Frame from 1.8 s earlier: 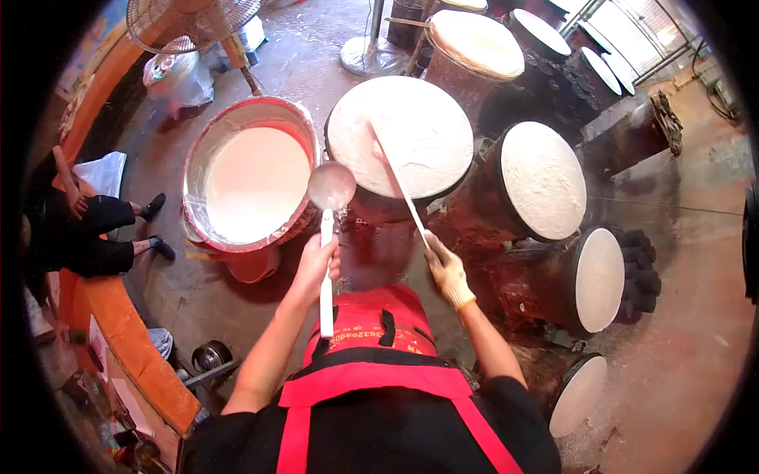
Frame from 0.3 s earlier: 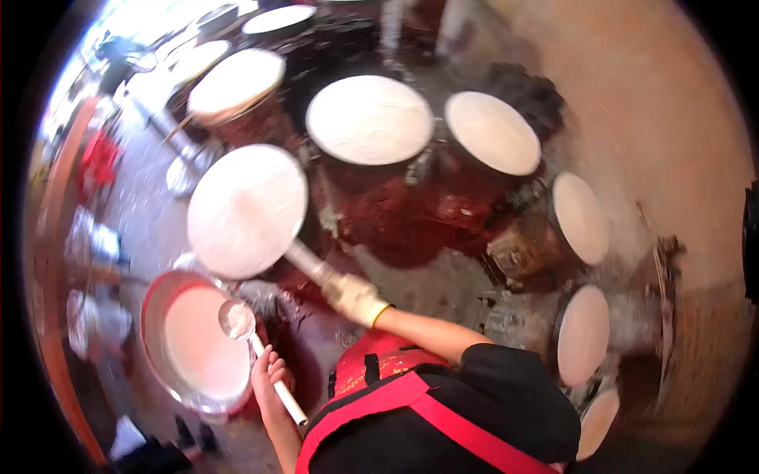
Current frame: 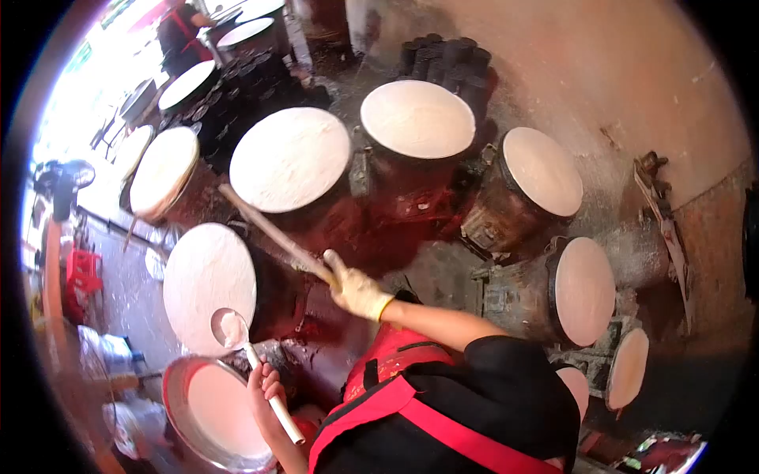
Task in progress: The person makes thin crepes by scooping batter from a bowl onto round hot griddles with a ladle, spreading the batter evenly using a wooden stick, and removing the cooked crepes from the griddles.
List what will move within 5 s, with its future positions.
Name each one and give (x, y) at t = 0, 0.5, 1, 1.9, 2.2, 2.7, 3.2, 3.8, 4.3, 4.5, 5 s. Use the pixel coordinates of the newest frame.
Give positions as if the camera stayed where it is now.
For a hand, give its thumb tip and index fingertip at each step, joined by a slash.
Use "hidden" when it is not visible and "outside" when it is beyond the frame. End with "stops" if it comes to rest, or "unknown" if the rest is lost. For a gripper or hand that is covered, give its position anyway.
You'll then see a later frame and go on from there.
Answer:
metal ladle with white handle: (253, 358) (317, 232) (317, 191) (201, 295) (184, 344) (195, 382) (234, 451) (222, 420) (161, 468) hidden (196, 468)
long flat wooden stick: (288, 243) (452, 74) (441, 58) (224, 36) (133, 116) (149, 226) (154, 305) (215, 416) (183, 433) (155, 447) (161, 408)
thin round cooked crepe: (417, 118) (417, 118) (417, 119) (310, 65) (198, 83) (163, 170) stops
left hand: (257, 365)/(261, 361) (314, 241)/(323, 232) (315, 198)/(324, 191) (208, 298)/(212, 292) (188, 345)/(190, 340) (199, 385)/(198, 375) (234, 448)/(231, 446) (218, 420)/(220, 417) (158, 469)/(162, 464) unknown
right hand: (334, 285)/(331, 255) (473, 105)/(475, 107) (462, 91)/(467, 95) (266, 16)/(272, 13) (161, 75)/(163, 73) (160, 193)/(158, 193) (186, 275)/(184, 276) (236, 402)/(220, 405) (220, 404)/(197, 411) (192, 413)/(170, 421) (220, 401)/(190, 396)

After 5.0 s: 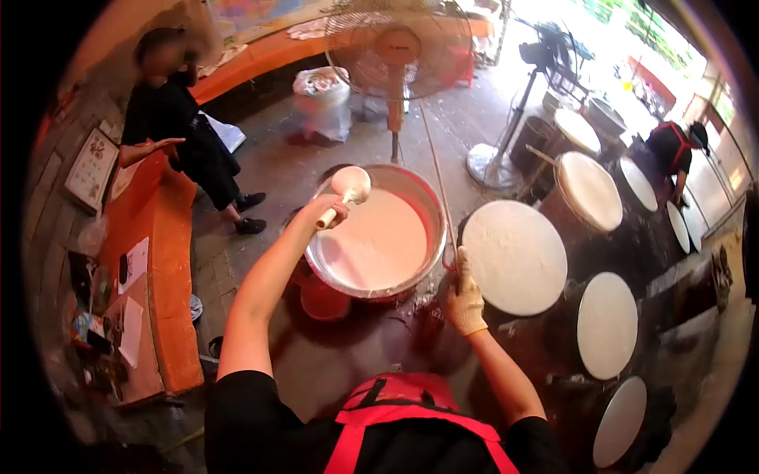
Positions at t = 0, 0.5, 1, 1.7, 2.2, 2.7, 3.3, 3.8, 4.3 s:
metal ladle with white handle: (342, 199) (319, 172) (562, 326) (641, 459) (657, 430) (650, 410) (641, 410) (618, 392) (602, 402)
long flat wooden stick: (445, 201) (497, 268) (573, 430) outside (618, 460) (624, 447) (628, 437) (626, 441) (628, 450)
left hand: (342, 191)/(345, 200) (322, 167)/(322, 180) (559, 317)/(558, 337) (639, 460)/(642, 455) (647, 431)/(649, 430) (642, 413)/(643, 409) (638, 413)/(635, 416) (612, 405)/(608, 404) (596, 415)/(593, 417)
right hand: (454, 282)/(466, 250) (485, 329)/(503, 308) (540, 456)/(545, 451) outside (612, 462)/(613, 459) (620, 442)/(620, 442) (624, 437)/(624, 438) (619, 444)/(617, 443) (615, 459)/(620, 452)

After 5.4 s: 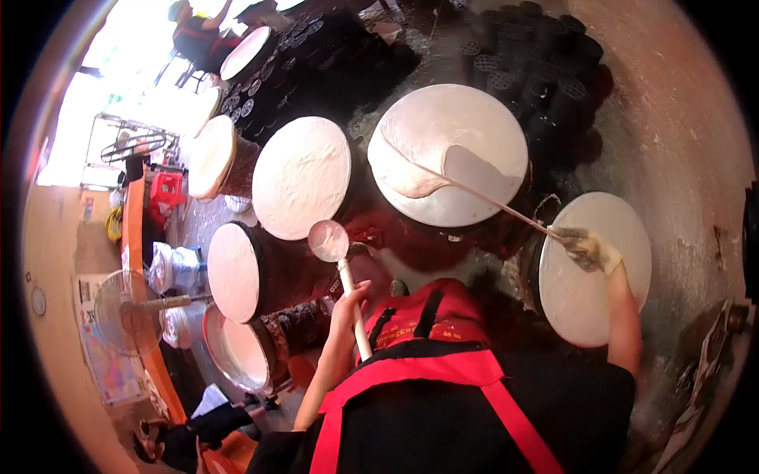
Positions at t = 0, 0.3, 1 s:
metal ladle with white handle: (346, 278) (331, 261) (265, 288)
long flat wooden stick: (480, 198) (456, 221) (368, 181)
left hand: (362, 289)/(368, 284) (343, 279)/(349, 273) (274, 301)/(279, 291)
right hand: (559, 235)/(546, 223) (506, 277)/(502, 260) (359, 194)/(363, 191)

